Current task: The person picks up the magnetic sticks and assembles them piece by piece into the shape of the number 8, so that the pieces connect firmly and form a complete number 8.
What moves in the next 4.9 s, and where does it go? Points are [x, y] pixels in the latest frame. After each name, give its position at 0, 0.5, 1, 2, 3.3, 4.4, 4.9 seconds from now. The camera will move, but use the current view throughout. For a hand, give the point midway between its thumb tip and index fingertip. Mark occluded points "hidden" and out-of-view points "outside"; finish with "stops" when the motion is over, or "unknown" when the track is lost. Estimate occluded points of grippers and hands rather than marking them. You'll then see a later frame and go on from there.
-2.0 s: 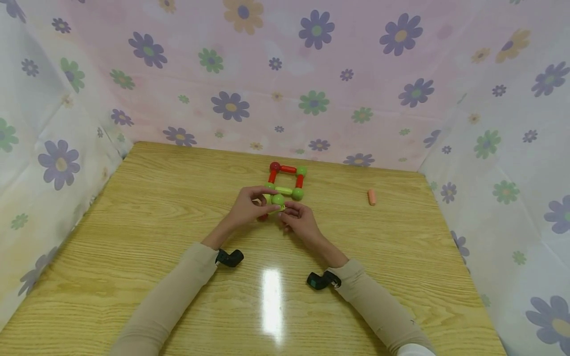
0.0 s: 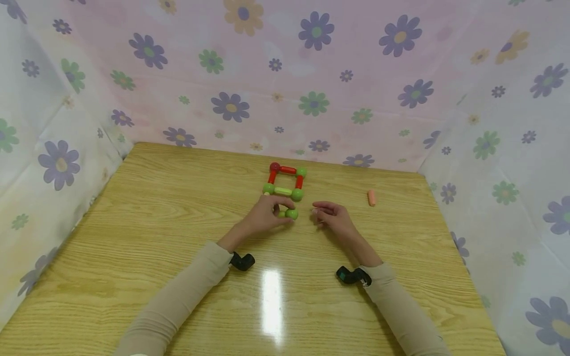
orange magnetic stick: [371, 198] [371, 198] [371, 198] [369, 197] [365, 198] [339, 204] [312, 207]
right hand: [319, 208] [327, 206] [328, 206] [377, 193] [375, 196] [346, 203] [319, 203]

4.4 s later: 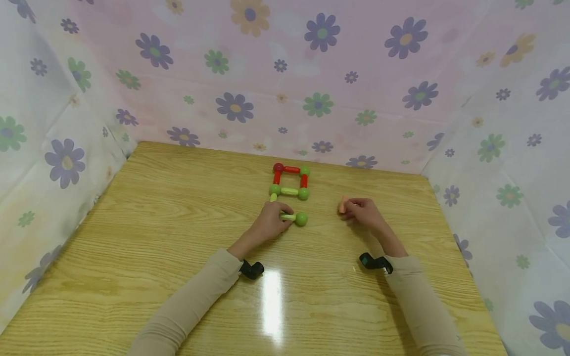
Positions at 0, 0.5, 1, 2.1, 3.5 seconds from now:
orange magnetic stick: [343, 205] [315, 208] [308, 203] [303, 204] [303, 204]
right hand: [349, 204] [322, 203] [314, 201] [309, 202] [312, 205]

